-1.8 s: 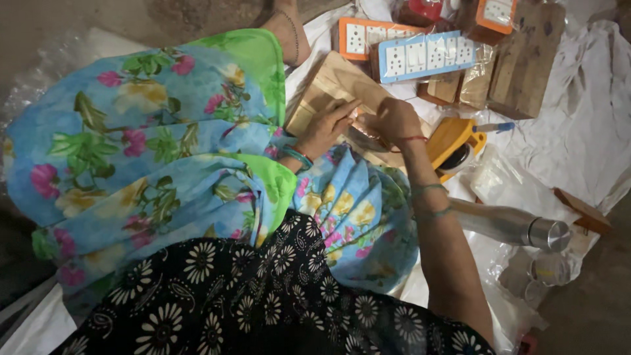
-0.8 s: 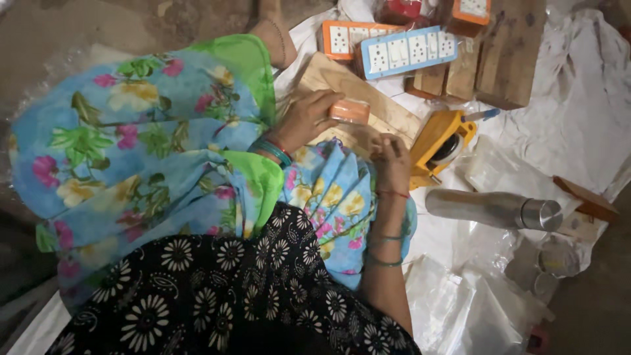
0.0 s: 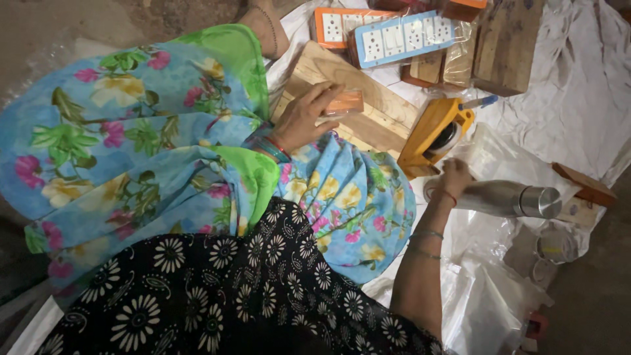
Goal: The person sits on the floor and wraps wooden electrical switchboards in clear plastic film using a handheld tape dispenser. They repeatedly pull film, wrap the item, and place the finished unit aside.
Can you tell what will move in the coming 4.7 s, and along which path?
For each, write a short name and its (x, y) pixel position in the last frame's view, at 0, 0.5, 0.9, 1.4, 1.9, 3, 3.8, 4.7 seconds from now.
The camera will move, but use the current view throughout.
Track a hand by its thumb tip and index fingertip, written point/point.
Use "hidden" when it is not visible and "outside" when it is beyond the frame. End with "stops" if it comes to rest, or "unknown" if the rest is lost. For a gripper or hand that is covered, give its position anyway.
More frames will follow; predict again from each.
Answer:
small orange switchboard in clear plastic: (343, 103) (346, 124) (345, 118) (344, 106) (343, 98) (339, 103) (344, 101) (350, 102)
left hand: (337, 126)/(344, 84) (343, 141)/(356, 108) (344, 134)/(354, 81) (347, 121)/(350, 76) (343, 114)/(357, 82) (320, 122)/(321, 87) (330, 120)/(321, 68) (341, 118)/(342, 82)
right hand: (449, 158)/(449, 156) (443, 172)/(442, 179) (414, 176)/(412, 178) (363, 105)/(365, 105) (353, 112)/(364, 119) (444, 160)/(440, 162) (380, 131)/(376, 125) (351, 124)/(347, 121)

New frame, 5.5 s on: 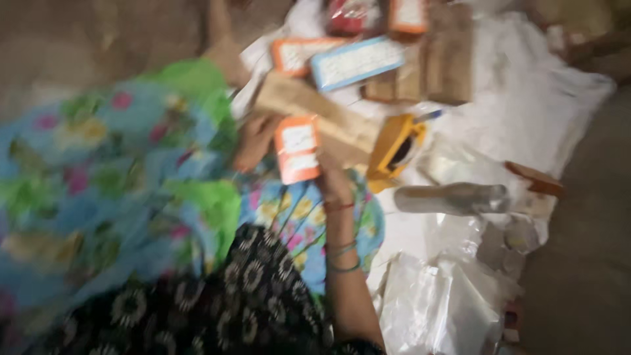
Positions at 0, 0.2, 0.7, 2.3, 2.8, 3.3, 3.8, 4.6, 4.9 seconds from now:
small orange switchboard in clear plastic: (297, 149) (308, 138) (328, 137) hidden hidden hidden hidden hidden outside
long light-blue wooden switchboard in clear plastic: (357, 63) (357, 63) (357, 63) (357, 63) (357, 63) (361, 53) (342, 107) (302, 142) (307, 135)
left hand: (279, 116)/(283, 116) (267, 116)/(268, 106) (237, 80)/(236, 64) (212, 91)/(201, 61) (219, 91)/(202, 52) (235, 104)/(213, 48) (273, 111)/(253, 61) (265, 132)/(281, 98) (269, 137)/(291, 113)
right hand: (320, 149)/(308, 145) (330, 141)/(317, 135) (338, 148)/(327, 144) outside (338, 102)/(334, 99) (349, 61)/(346, 60) (330, 115)/(328, 108) (351, 135)/(360, 124) (358, 126)/(367, 115)

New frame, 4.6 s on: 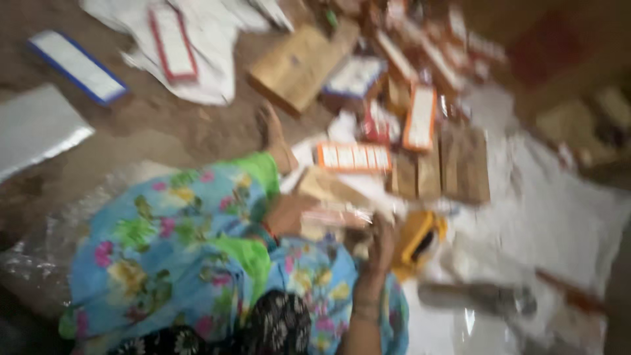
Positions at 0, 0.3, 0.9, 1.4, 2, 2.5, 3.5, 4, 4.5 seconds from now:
long light-blue wooden switchboard in clear plastic: (335, 217) (341, 208) (358, 213) (389, 220) (386, 242) (382, 244) (354, 208) (354, 216) (356, 209)
left hand: (304, 206)/(322, 180) (307, 211)/(329, 193) (356, 232)/(360, 204) (328, 212)/(336, 192) (325, 193)/(325, 186) (339, 224)/(347, 204) (323, 195)/(323, 196) (326, 193)/(326, 192) (330, 190)/(329, 192)
right hand: (380, 219)/(389, 210) (387, 211)/(396, 203) (360, 221)/(373, 180) (478, 213)/(494, 204) (491, 259)/(510, 254) (459, 242)/(479, 236) (384, 229)/(396, 208) (396, 221)/(402, 222) (397, 217)/(399, 218)

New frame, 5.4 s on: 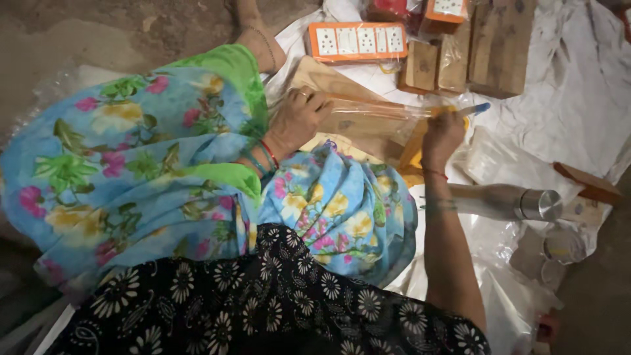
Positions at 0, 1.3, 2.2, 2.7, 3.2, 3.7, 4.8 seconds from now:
long light-blue wooden switchboard in clear plastic: (355, 118) (338, 113) (331, 111) (335, 110) (335, 112) (333, 111) (328, 109)
left hand: (323, 113)/(329, 104) (324, 118)/(333, 106) (327, 117)/(337, 102) (328, 117)/(336, 96) (297, 98)/(302, 98) (291, 117)/(294, 109) (290, 112)/(294, 107)
right hand: (434, 117)/(438, 117) (414, 181)/(408, 189) (344, 111)/(356, 109) (337, 121)/(349, 131) (337, 120)/(356, 92) (368, 115)/(377, 88) (431, 180)/(431, 185)

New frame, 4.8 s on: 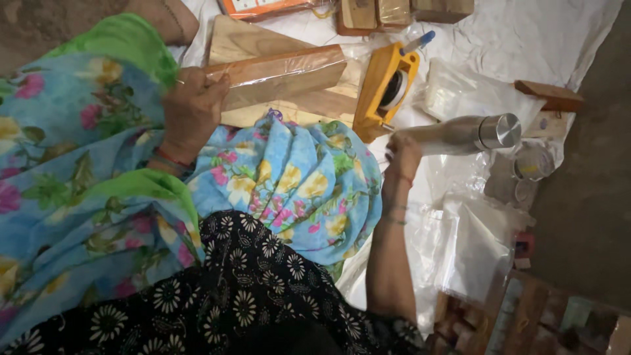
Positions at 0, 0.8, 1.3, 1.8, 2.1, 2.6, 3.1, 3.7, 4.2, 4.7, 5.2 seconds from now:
long light-blue wooden switchboard in clear plastic: (268, 77) (268, 72) (274, 69) (278, 81) (246, 91) (235, 86) (236, 77) (236, 80) (245, 83) (277, 59) (268, 71)
left hand: (224, 87)/(228, 82) (222, 91)/(226, 77) (230, 91)/(229, 66) (235, 91)/(219, 62) (262, 103)/(259, 78) (274, 96)/(271, 67) (279, 87)/(268, 67) (274, 90)/(290, 57) (280, 101)/(296, 71) (278, 77)/(270, 38) (310, 75)/outside
right hand: (397, 134)/(397, 139) (259, 72)/(257, 69) (251, 88)/(265, 92) (330, 126)/(325, 118) (403, 112)/(402, 110) (403, 117)/(400, 121) (371, 143)/(369, 143) (296, 79)/(305, 77) (298, 97)/(312, 105) (331, 101)/(338, 96) (313, 91)/(303, 43)

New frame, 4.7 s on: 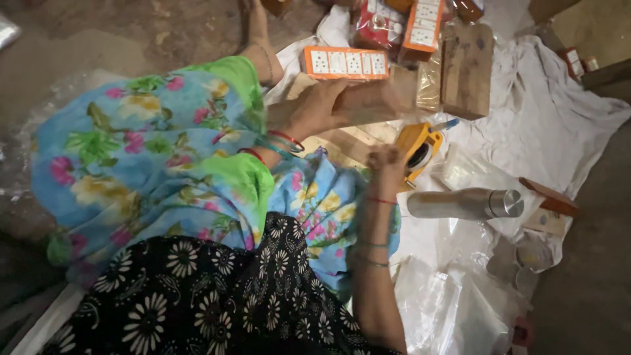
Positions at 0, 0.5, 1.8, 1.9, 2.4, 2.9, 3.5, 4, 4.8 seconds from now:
long light-blue wooden switchboard in clear plastic: (345, 105) (351, 103) (360, 118) (363, 117) (361, 101) (362, 101) (359, 106) (360, 108) (360, 89)
left hand: (342, 118)/(345, 89) (378, 114)/(385, 52) (367, 88)/(369, 86) (381, 85)/(384, 83) (336, 134)/(325, 81) (353, 121)/(362, 82) (378, 91)/(378, 82) (377, 90)/(380, 77) (363, 107)/(372, 92)
right hand: (378, 146)/(384, 144) (380, 123)/(385, 87) (384, 122)/(389, 115) (405, 115)/(407, 113) (355, 131)/(384, 97) (379, 122)/(383, 90) (384, 92)/(388, 88) (388, 96)/(388, 86) (435, 173)/(439, 167)

